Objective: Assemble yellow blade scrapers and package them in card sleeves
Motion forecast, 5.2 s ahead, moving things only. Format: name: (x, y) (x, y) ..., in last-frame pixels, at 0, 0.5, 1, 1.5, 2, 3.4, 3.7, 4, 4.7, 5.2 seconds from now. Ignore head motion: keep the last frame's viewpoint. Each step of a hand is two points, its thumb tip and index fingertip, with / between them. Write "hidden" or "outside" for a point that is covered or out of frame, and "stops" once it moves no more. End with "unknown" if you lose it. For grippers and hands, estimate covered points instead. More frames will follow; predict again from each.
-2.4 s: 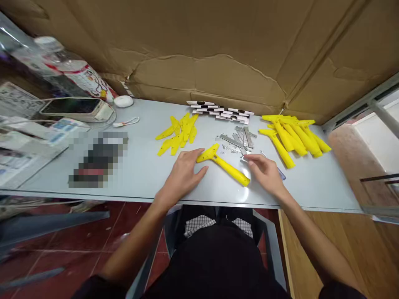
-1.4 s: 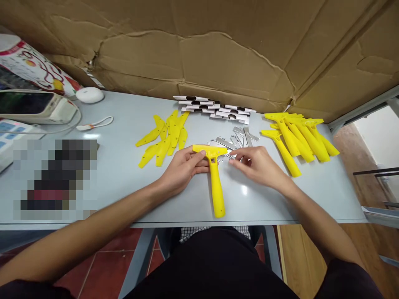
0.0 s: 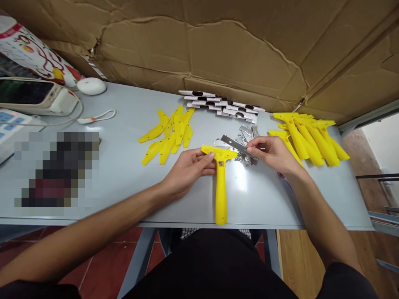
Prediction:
yellow scraper handle: (221, 183) (223, 187) (223, 191) (222, 194) (221, 193) (226, 194) (224, 192) (230, 192) (238, 185) (237, 185)
metal scraper blade: (234, 145) (228, 150) (224, 155) (223, 156) (220, 157) (223, 157) (223, 156) (227, 156) (234, 149) (233, 148)
left hand: (218, 153)/(219, 161) (223, 159)/(226, 161) (223, 161)/(229, 161) (221, 157)/(224, 167) (217, 155)/(221, 165) (217, 155)/(224, 165) (217, 153)/(223, 161) (219, 157)/(222, 160) (183, 128)/(179, 119) (191, 128)/(191, 117)
right hand: (245, 149)/(246, 152) (240, 156)/(242, 158) (236, 159)/(237, 160) (235, 162)/(234, 162) (235, 164)/(233, 160) (237, 160)/(237, 156) (236, 159)/(237, 157) (237, 158)/(239, 155) (245, 154)/(247, 150) (246, 155)/(246, 149)

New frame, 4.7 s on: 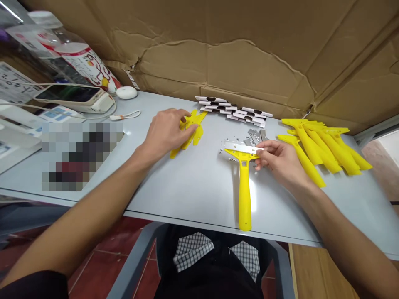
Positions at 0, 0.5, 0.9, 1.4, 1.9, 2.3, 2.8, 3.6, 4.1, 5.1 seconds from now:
yellow blade cover plate: (195, 121) (201, 117) (236, 115) (222, 126) (237, 149) (242, 150) stops
left hand: (195, 126)/(193, 119) (203, 122)/(203, 113) (230, 124)/(227, 112) (216, 127)/(214, 118) (231, 143)/(230, 138) (231, 138)/(227, 139) (234, 143)/(229, 147) (233, 143)/(225, 147) (235, 147)/(222, 145) (231, 146)/(231, 139)

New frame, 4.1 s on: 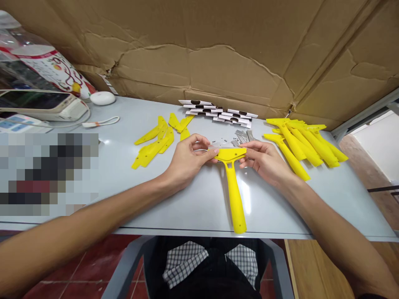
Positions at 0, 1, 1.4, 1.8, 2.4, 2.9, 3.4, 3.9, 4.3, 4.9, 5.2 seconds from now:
yellow scraper handle: (234, 187) (234, 185) (234, 186) (220, 191) (217, 189) (214, 193) (211, 175) (215, 169) (214, 168) (216, 171) (228, 177)
metal scraper blade: (228, 145) (229, 145) (229, 146) (228, 149) (227, 149) (226, 151) (233, 144) (234, 146) (234, 144) (240, 141) (241, 142)
yellow blade cover plate: (230, 154) (229, 153) (229, 154) (227, 156) (225, 156) (224, 158) (230, 150) (229, 149) (229, 148) (236, 146) (237, 147)
left hand: (221, 149)/(209, 147) (218, 148)/(217, 141) (217, 150)/(219, 146) (218, 146)/(215, 138) (223, 151)/(221, 155) (220, 153)/(222, 157) (224, 171)/(225, 143) (222, 171)/(227, 153) (221, 169)/(227, 149) (218, 152)/(222, 147) (206, 152)/(211, 151)
right hand: (239, 150)/(239, 148) (242, 149)/(242, 144) (240, 151)/(239, 147) (237, 159)/(239, 154) (235, 160)/(235, 155) (232, 161)/(232, 161) (237, 153)/(239, 151) (233, 156)/(236, 154) (234, 156)/(237, 155) (241, 152)/(244, 148) (246, 151)/(245, 147)

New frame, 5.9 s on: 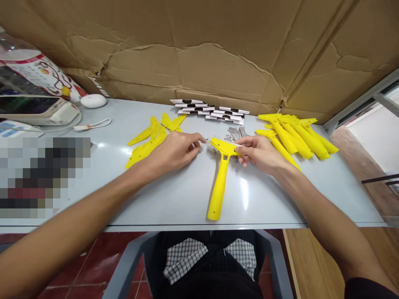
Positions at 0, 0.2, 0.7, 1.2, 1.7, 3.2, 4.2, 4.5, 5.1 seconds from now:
yellow scraper handle: (221, 179) (219, 183) (218, 186) (219, 185) (208, 177) (188, 170) (189, 167) (190, 172) (193, 177)
metal scraper blade: (227, 142) (224, 144) (223, 146) (222, 145) (224, 141) (217, 134) (212, 129) (215, 133) (217, 137)
yellow blade cover plate: (225, 148) (222, 150) (221, 153) (220, 152) (222, 147) (214, 138) (209, 136) (212, 140) (215, 145)
small metal screw: hidden (207, 139) (210, 145) (211, 150) (217, 142) hidden (202, 132) (205, 137) (211, 143)
small metal screw: hidden hidden hidden hidden hidden hidden (241, 152) (237, 143) (226, 152)
left hand: (199, 147)/(206, 144) (205, 141)/(206, 140) (209, 146)/(211, 144) (209, 147)/(208, 137) (222, 161)/(217, 136) (209, 158)/(211, 153) (214, 153)/(201, 157) (216, 157)/(202, 163) (219, 165)/(210, 166)
right hand: (234, 150)/(232, 147) (231, 153)/(229, 150) (229, 155)/(226, 153) (229, 152)/(229, 146) (228, 148)/(232, 143) (239, 132)/(233, 138) (249, 152)/(244, 158) (239, 145)/(237, 147) (228, 153)/(227, 155)

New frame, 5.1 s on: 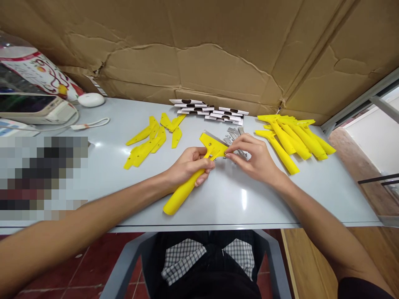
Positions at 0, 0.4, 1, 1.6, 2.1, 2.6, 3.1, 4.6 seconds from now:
metal scraper blade: (216, 138) (216, 138) (216, 139) (217, 142) (214, 138) (205, 133) (205, 133) (210, 139)
yellow blade cover plate: (214, 145) (213, 146) (213, 146) (215, 148) (212, 145) (205, 139) (205, 140) (208, 145)
small metal screw: (210, 144) (210, 144) (210, 145) (212, 147) (205, 142) (198, 137) (198, 138) (204, 143)
small metal screw: (225, 153) (225, 153) (224, 154) (225, 155) (223, 149) (215, 143) (216, 143) (218, 150)
small screwdriver with clear purple handle: (282, 184) (282, 184) (282, 184) (282, 184) (282, 184) (282, 184) (265, 156) (237, 151)
left hand: (218, 165)/(209, 166) (218, 165)/(208, 166) (219, 166)/(210, 167) (220, 167)/(213, 166) (216, 162)/(206, 165) (211, 154)/(201, 160) (210, 155)/(201, 160) (214, 163)/(205, 162)
right hand: (227, 154)/(226, 155) (227, 153)/(228, 156) (225, 153)/(227, 156) (226, 154)/(227, 157) (231, 145)/(233, 150) (269, 169)/(277, 164) (264, 159)/(265, 158) (245, 157)/(235, 157)

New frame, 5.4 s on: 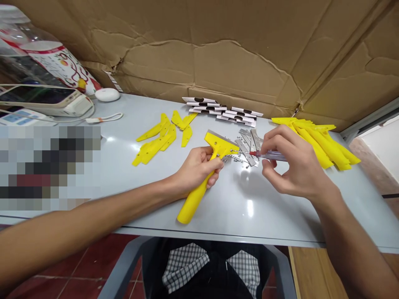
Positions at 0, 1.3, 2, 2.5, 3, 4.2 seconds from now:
small screwdriver with clear purple handle: (264, 154) (262, 152) (256, 151) (256, 153) (259, 150) (266, 152)
right hand: (264, 160)/(259, 159) (257, 155)/(261, 154) (260, 157)/(260, 162) (264, 158)/(254, 157) (263, 154)/(255, 148) (267, 146)/(263, 146)

